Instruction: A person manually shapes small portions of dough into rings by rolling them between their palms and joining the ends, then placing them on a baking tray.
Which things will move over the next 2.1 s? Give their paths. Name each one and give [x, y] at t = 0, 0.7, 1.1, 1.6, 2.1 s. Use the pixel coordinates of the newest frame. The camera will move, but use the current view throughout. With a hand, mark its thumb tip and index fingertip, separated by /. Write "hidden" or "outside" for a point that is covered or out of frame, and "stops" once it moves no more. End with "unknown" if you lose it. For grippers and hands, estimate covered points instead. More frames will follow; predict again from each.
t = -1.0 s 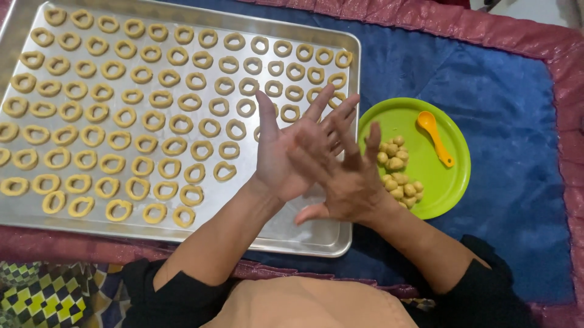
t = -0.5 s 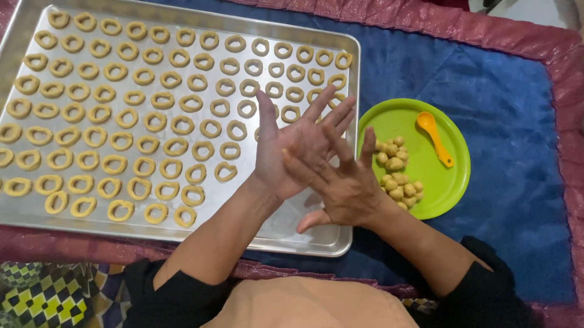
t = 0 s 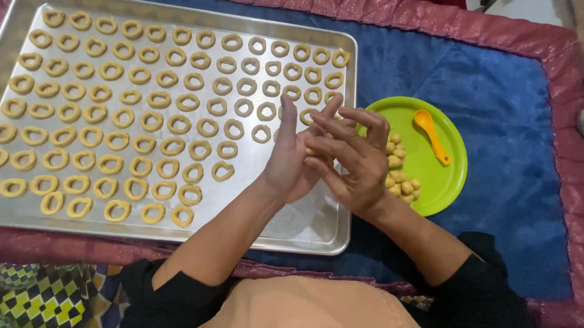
small piece of yellow dough: [312, 151] [313, 123] [330, 127] [329, 137] [265, 159]
left hand: [283, 98]/[346, 97] [311, 96]/[316, 94] [325, 114]/[317, 106] [329, 131]/[332, 122] [264, 159]/[262, 145]
right hand: [306, 154]/[308, 139] [320, 143]/[326, 123] [351, 120]/[344, 108] [334, 126]/[335, 117] [267, 153]/[268, 144]

